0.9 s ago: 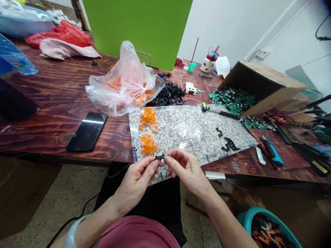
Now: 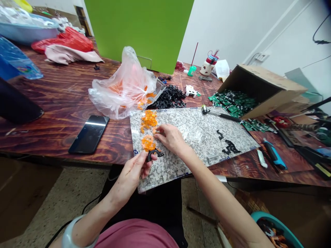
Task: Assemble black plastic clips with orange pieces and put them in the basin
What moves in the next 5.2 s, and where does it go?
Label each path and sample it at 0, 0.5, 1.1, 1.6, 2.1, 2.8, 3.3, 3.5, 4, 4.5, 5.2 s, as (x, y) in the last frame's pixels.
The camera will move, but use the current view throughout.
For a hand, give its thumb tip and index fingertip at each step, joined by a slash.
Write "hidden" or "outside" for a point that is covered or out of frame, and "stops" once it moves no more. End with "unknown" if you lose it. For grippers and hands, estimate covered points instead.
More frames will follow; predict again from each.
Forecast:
black plastic clip: (155, 153) (153, 153) (158, 154) (159, 158) (158, 162) (157, 164) (157, 168) (158, 169) (169, 170) hidden hidden
orange plastic piece: (155, 132) (166, 141) (167, 162) (160, 163) (159, 164) (158, 167) (158, 171) (158, 172) (168, 173) hidden hidden
left hand: (149, 151)/(157, 159) (148, 152)/(156, 159) (155, 158)/(159, 163) (156, 165)/(161, 173) (155, 169)/(161, 175) (155, 171)/(160, 170) (154, 175)/(162, 174) (153, 176)/(160, 177) (159, 176)/(165, 162) (163, 171)/(170, 169) (162, 173)/(167, 178)
right hand: (155, 134)/(156, 133) (172, 143)/(171, 143) (175, 163)/(172, 162) (169, 163)/(163, 159) (168, 165)/(163, 160) (163, 170)/(161, 160) (162, 173)/(159, 169) (162, 173)/(159, 171) (178, 174)/(174, 171) (300, 247)/outside (153, 135)/(153, 134)

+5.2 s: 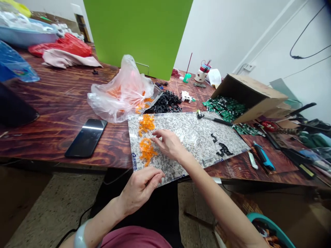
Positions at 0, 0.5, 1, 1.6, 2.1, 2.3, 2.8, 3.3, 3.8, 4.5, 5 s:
black plastic clip: (214, 138) (214, 138) (214, 136) (165, 171) (163, 168) (158, 162) (154, 157) (155, 159) (155, 161) (155, 166) (156, 173)
left hand: (160, 175)/(165, 180) (160, 175)/(165, 178) (162, 175)/(166, 178) (163, 173)/(168, 174) (157, 164)/(164, 165) (154, 162)/(161, 162) (153, 161)/(162, 163) (152, 163)/(161, 167) (155, 164)/(160, 173) (154, 170)/(155, 183) (156, 174)/(151, 191)
right hand: (152, 139)/(151, 137) (160, 134)/(162, 134) (212, 132)/(213, 130) (163, 168)/(157, 166) (169, 129)/(168, 130) (169, 130)/(169, 132) (159, 167)/(156, 170) (159, 170)/(156, 173) (158, 171)/(156, 176) (160, 171)/(163, 172) (159, 178)/(166, 179)

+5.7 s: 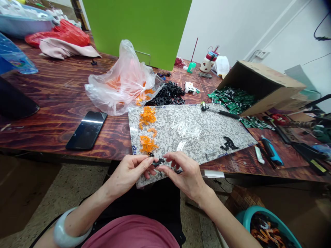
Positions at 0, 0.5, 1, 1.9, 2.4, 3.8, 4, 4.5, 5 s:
black plastic clip: (157, 161) (155, 156) (155, 150) (157, 151) (156, 157) (158, 146) (162, 153) (163, 164) (166, 159)
left hand: (156, 160)/(159, 167) (156, 156)/(163, 155) (156, 154)/(162, 154) (156, 154)/(160, 162) (156, 162)/(157, 173) (159, 152)/(164, 155) (162, 158)/(166, 166) (160, 171)/(159, 184) (163, 162)/(164, 172)
right hand: (161, 168)/(163, 160) (162, 162)/(159, 154) (157, 162)/(154, 162) (157, 162)/(155, 163) (160, 164)/(163, 162) (161, 158)/(162, 158) (167, 153)/(165, 148) (169, 164)/(165, 166) (178, 142)/(173, 140)

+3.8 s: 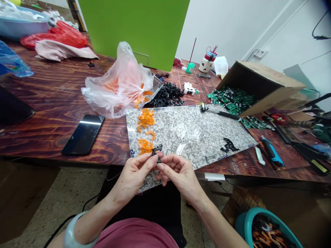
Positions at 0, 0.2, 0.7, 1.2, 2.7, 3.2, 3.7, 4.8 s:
black plastic clip: (157, 150) (160, 158) (162, 170) (165, 164) (153, 158) (150, 156) (152, 157) (153, 171)
orange plastic piece: hidden hidden hidden hidden (165, 145) (153, 158) (152, 160) (153, 175)
left hand: (158, 157)/(163, 159) (161, 164)/(165, 171) (159, 177)/(158, 190) (162, 167)/(163, 177) (148, 159)/(153, 168) (150, 163)/(152, 170) (151, 167)/(155, 170) (150, 180)/(159, 181)
right hand: (160, 163)/(160, 163) (166, 158)/(164, 153) (167, 171)/(163, 172) (177, 146)/(172, 144) (168, 140)/(167, 142) (162, 160)/(158, 158) (160, 163)/(157, 159) (157, 175)/(152, 169)

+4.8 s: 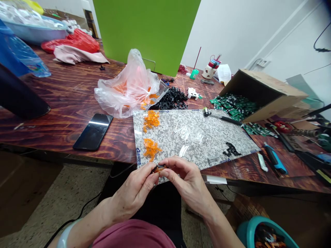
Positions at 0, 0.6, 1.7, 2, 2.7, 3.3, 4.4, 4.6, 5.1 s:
black plastic clip: hidden hidden hidden hidden (230, 143) (220, 131) (166, 154) stops
small white strip: hidden hidden hidden hidden hidden hidden (193, 146) (196, 142) (163, 160)
left hand: (156, 175)/(164, 177) (157, 174)/(161, 181) (168, 172)/(175, 172) (163, 172)/(170, 177) (164, 170)/(169, 177) (165, 168)/(172, 170) (163, 157)/(167, 158) (162, 157)/(166, 156) (160, 158)/(166, 171)
right hand: (163, 171)/(158, 165) (165, 171)/(160, 167) (263, 187)/(262, 183) (167, 153)/(167, 149) (227, 136)/(228, 138) (224, 127)/(220, 129) (193, 145)/(193, 148) (197, 144)/(195, 145) (167, 167)/(164, 169)

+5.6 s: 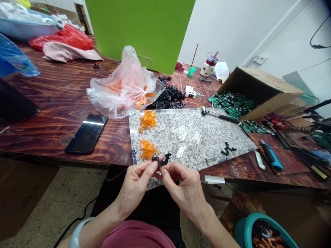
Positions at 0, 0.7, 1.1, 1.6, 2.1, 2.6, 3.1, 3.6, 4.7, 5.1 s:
black plastic clip: (162, 161) (162, 161) (160, 162) (161, 169) (159, 169) (159, 166) (156, 163) (157, 158) (156, 161) (158, 170)
left hand: (158, 164)/(167, 163) (158, 165)/(164, 168) (157, 165)/(159, 175) (158, 173)/(152, 188) (159, 170)/(158, 183) (158, 167)/(160, 175) (156, 163)/(163, 163) (155, 160)/(161, 168) (154, 165)/(157, 174) (156, 174)/(152, 191)
right hand: (164, 172)/(162, 179) (158, 174)/(159, 177) (162, 170)/(166, 173) (163, 175)/(167, 171) (162, 176)/(174, 171) (163, 174)/(169, 166) (164, 170)/(161, 161) (162, 171)/(157, 170) (160, 168)/(163, 166) (160, 177)/(166, 172)

